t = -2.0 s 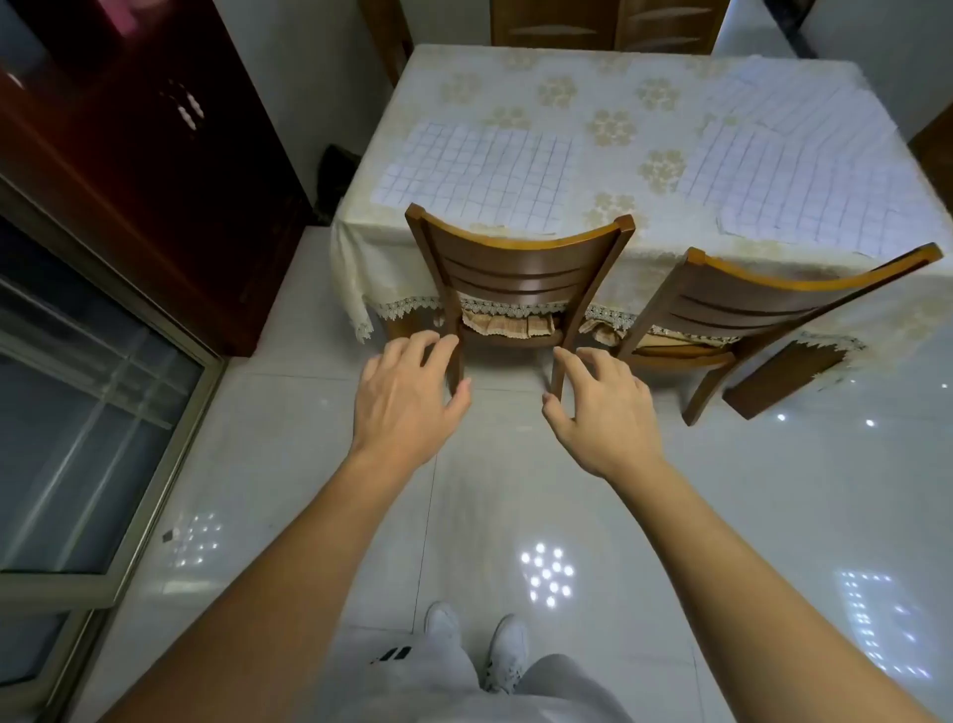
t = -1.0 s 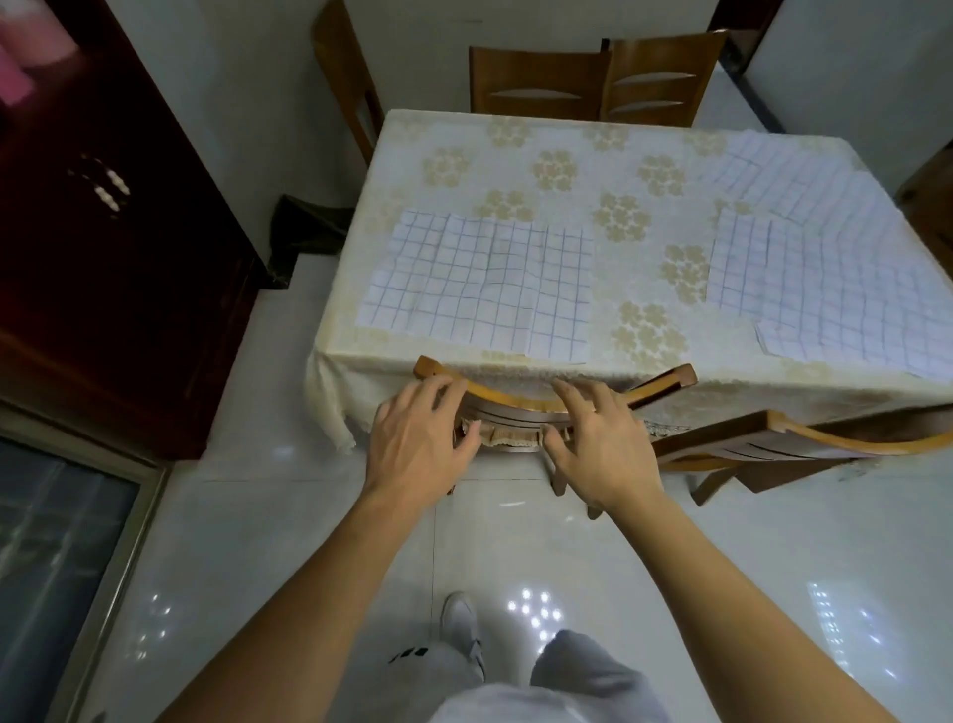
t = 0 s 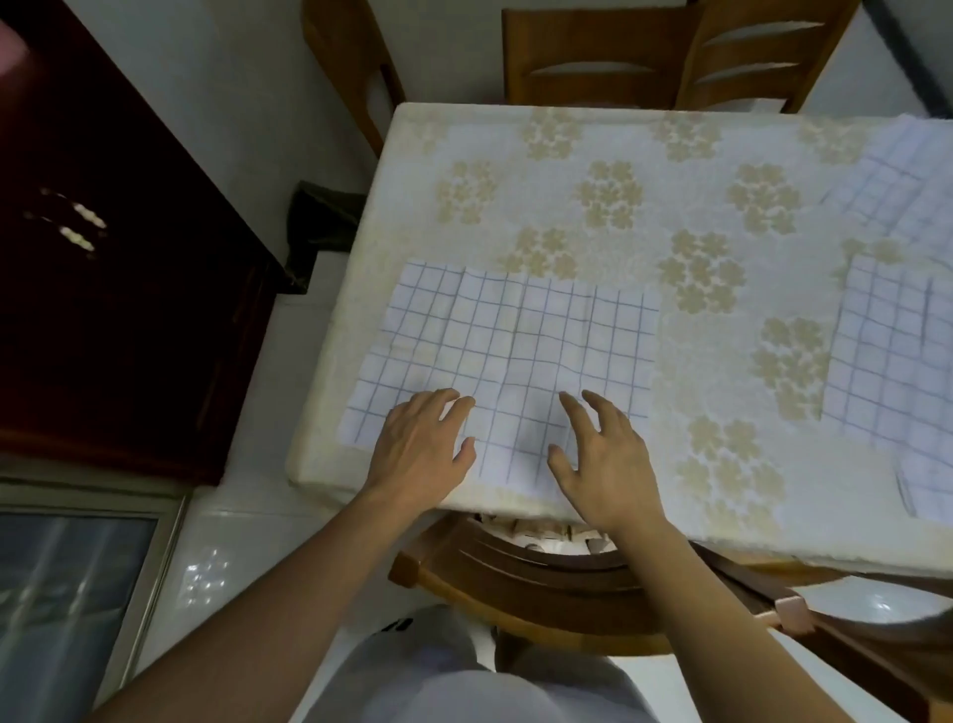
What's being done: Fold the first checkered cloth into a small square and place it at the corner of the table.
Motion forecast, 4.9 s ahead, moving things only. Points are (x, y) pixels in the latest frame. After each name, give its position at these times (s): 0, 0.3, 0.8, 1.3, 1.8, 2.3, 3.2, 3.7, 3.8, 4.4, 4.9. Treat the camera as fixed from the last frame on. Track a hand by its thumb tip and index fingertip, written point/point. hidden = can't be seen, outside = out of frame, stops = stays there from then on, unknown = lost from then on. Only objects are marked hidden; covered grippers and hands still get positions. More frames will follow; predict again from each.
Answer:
white checkered cloth: (509, 373) (509, 373) (509, 373) (509, 373) (509, 373) (497, 395) (495, 370) (500, 355) (499, 356) (498, 347) (493, 348)
left hand: (467, 439)/(465, 400) (433, 455)/(442, 416) (432, 484)/(456, 448) (413, 465)/(453, 443) (375, 468)/(429, 438) (366, 485)/(399, 463) (392, 341)/(417, 321) (423, 305)/(426, 304) (429, 302)/(430, 297) (448, 388)/(454, 347) (431, 393)/(443, 360)
right hand: (554, 448)/(567, 401) (523, 455)/(535, 403) (490, 497)/(503, 443) (487, 494)/(501, 449) (548, 507)/(524, 457) (552, 518)/(535, 482) (568, 332)/(561, 328) (558, 317)/(558, 321) (557, 320)/(556, 315) (535, 400)/(543, 356) (548, 397)/(555, 352)

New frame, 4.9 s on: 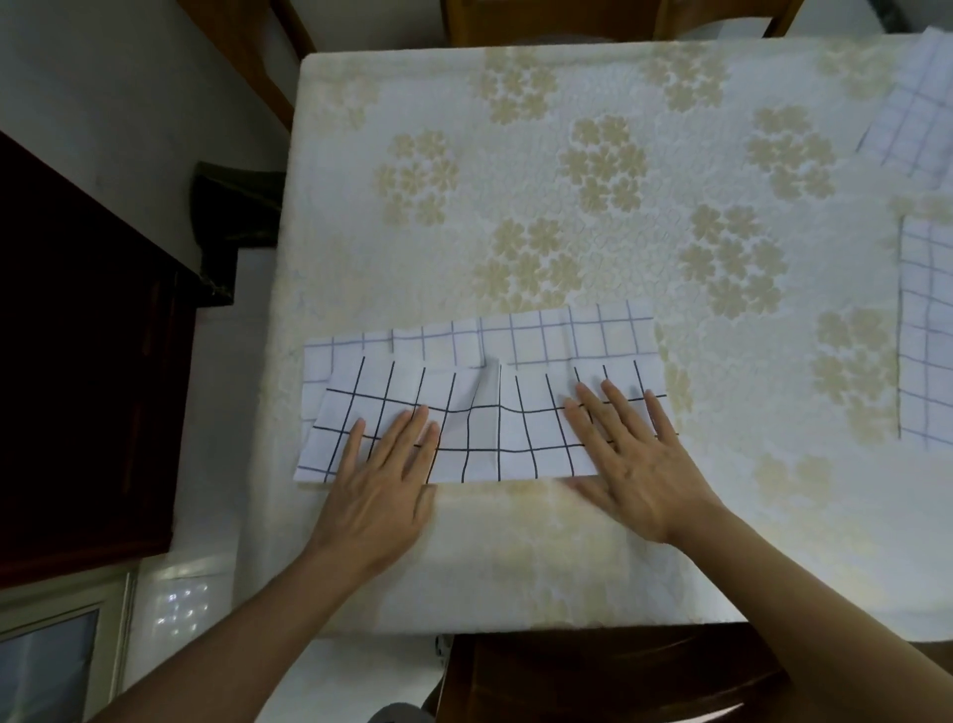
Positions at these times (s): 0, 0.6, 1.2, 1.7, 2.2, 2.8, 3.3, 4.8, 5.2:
left hand: (419, 484)/(426, 429) (422, 375)/(423, 364) (423, 377)/(416, 381) (386, 363)/(392, 373) (380, 326)/(375, 338) (426, 397)/(412, 356) (447, 433)/(435, 383) (524, 402)/(549, 363) (622, 340)/(657, 348)
right hand: (577, 468)/(577, 403) (570, 380)/(572, 354) (570, 394)/(592, 385) (585, 364)/(586, 365) (572, 317)/(574, 315) (546, 371)/(556, 320) (506, 420)/(520, 362) (582, 387)/(609, 344) (658, 413)/(678, 396)

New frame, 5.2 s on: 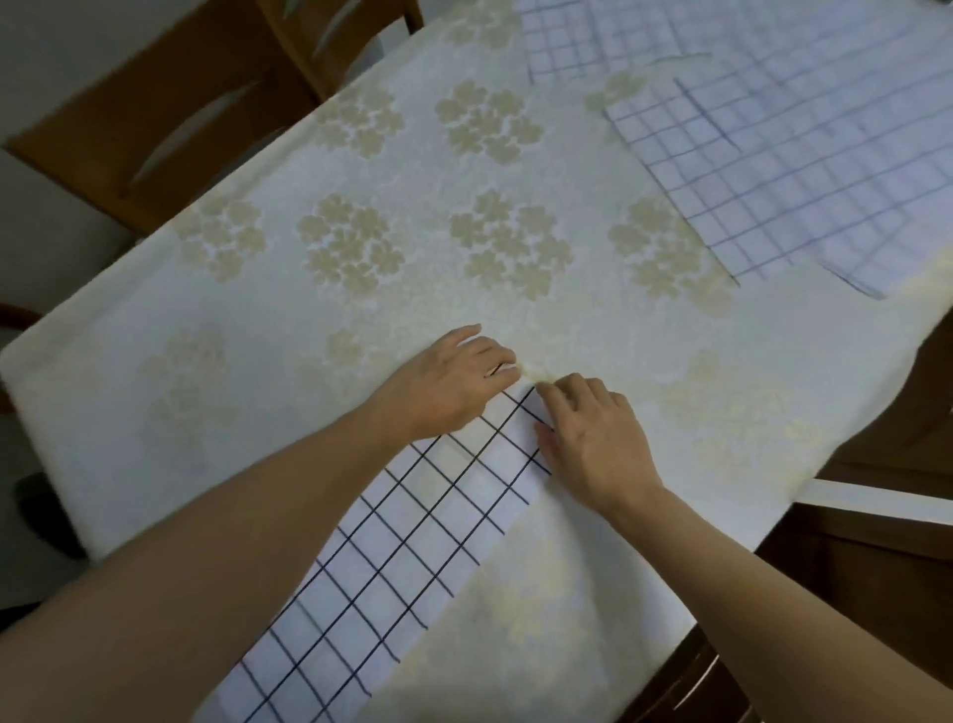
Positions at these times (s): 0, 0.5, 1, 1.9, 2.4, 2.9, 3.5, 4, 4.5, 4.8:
white checkered cloth: (405, 549) (416, 511) (420, 502) (359, 577) (371, 605) (387, 579) (384, 594) stops
left hand: (472, 390)/(504, 372) (488, 374)/(503, 369) (496, 370)/(498, 372) (324, 470)/(364, 459) (260, 641)/(317, 614) (259, 654)/(307, 632) (409, 543)/(432, 489) (382, 527)/(380, 455) (351, 630)/(361, 554) (328, 627)/(336, 550)
right hand: (548, 429)/(553, 399) (535, 415)/(547, 401) (518, 391)/(528, 394) (390, 520)/(394, 518) (347, 698)/(346, 670) outside/(344, 697) (411, 557)/(448, 500) (432, 581)/(494, 517) (372, 664)/(431, 588) (391, 685)/(452, 608)

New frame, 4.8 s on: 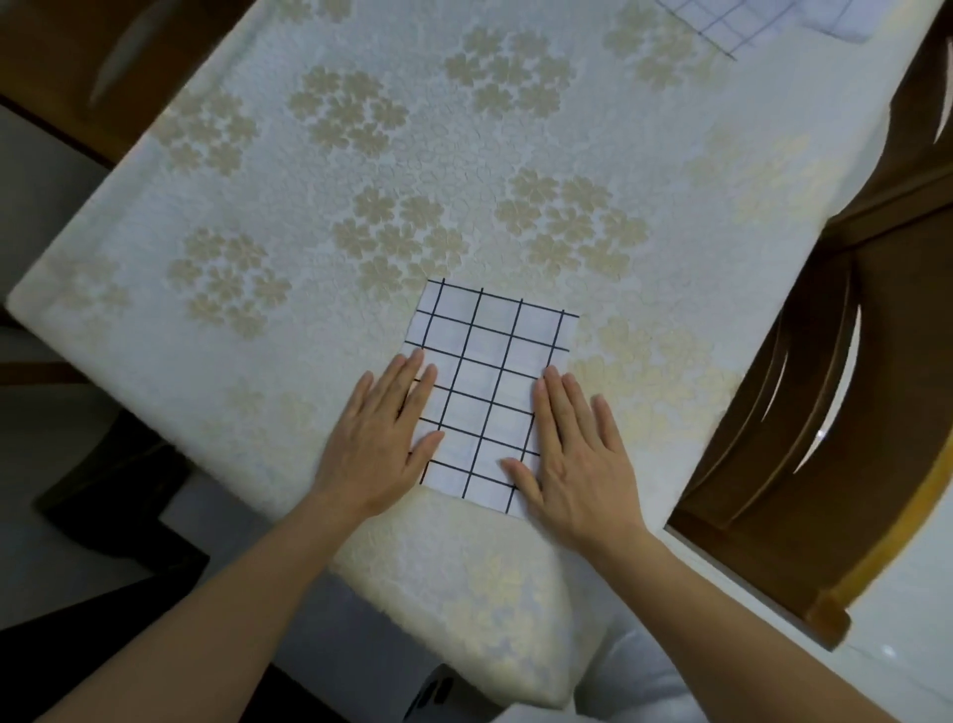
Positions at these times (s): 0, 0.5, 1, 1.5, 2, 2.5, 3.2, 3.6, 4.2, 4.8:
white checkered cloth: (481, 395) (473, 398) (469, 399) (488, 358) (485, 373) (482, 387) (478, 395) stops
left hand: (437, 430)/(425, 368) (458, 333)/(477, 303) (468, 302)/(483, 289) (483, 259)/(496, 254) (444, 334)/(478, 313) (435, 411)/(459, 405) (474, 378)/(487, 329) (445, 380)/(446, 321) (419, 360)/(412, 318) (406, 371)/(395, 372)
right hand: (510, 454)/(546, 384) (542, 361)/(544, 320) (507, 308)/(519, 288) (545, 255)/(535, 269) (534, 349)/(518, 327) (504, 434)/(496, 413) (480, 382)/(509, 330) (490, 407)/(537, 349) (547, 407)/(594, 365) (557, 405)/(568, 419)

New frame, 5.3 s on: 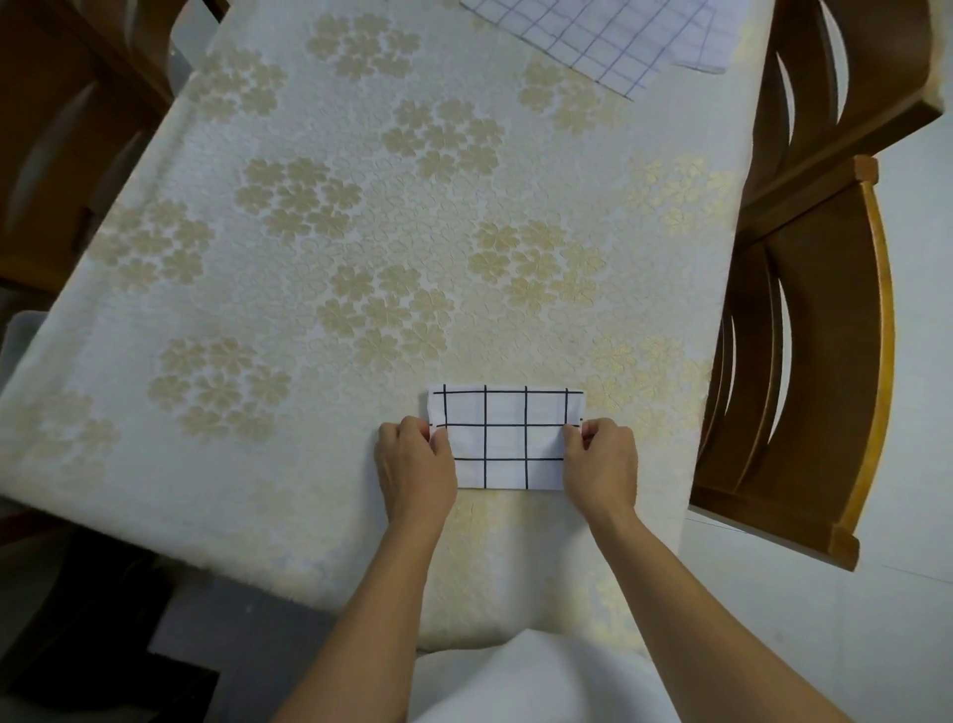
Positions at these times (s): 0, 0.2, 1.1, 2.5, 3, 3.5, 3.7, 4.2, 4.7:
white checkered cloth: (506, 437) (518, 434) (509, 644) outside outside outside outside (38, 437) (101, 434)
left hand: (433, 428)/(430, 437) (446, 429)/(443, 444) outside outside outside outside outside outside (24, 401)/(35, 398)
right hand: (573, 427)/(572, 445) (590, 419)/(591, 432) (544, 550)/(581, 578) outside outside outside outside/(8, 478) (103, 437)/(83, 467) (150, 434)/(151, 456)

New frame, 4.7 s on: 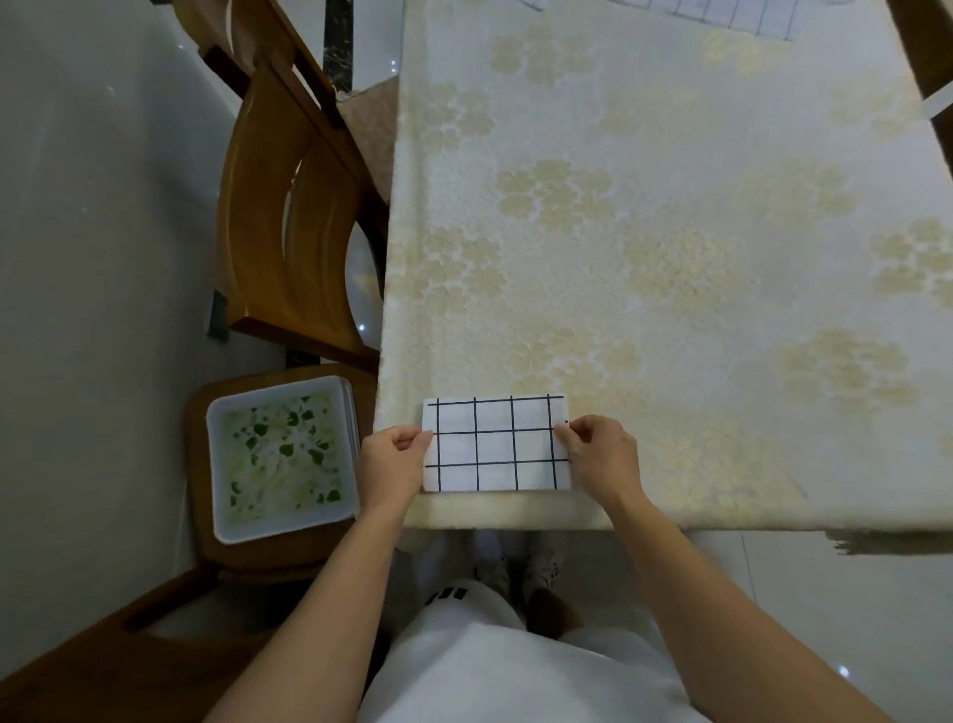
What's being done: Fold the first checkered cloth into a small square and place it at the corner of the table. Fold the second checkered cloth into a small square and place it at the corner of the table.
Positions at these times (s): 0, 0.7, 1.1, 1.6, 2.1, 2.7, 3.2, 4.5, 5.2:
left hand: (427, 431)/(421, 430) (418, 423)/(412, 436) (461, 374)/(444, 344) (521, 428)/(502, 386) (603, 466)/(592, 421) outside/(937, 504) outside outside outside
right hand: (560, 423)/(560, 444) (574, 416)/(582, 424) (579, 391)/(595, 356) (572, 433)/(587, 388) (665, 498)/(689, 458) outside outside outside outside

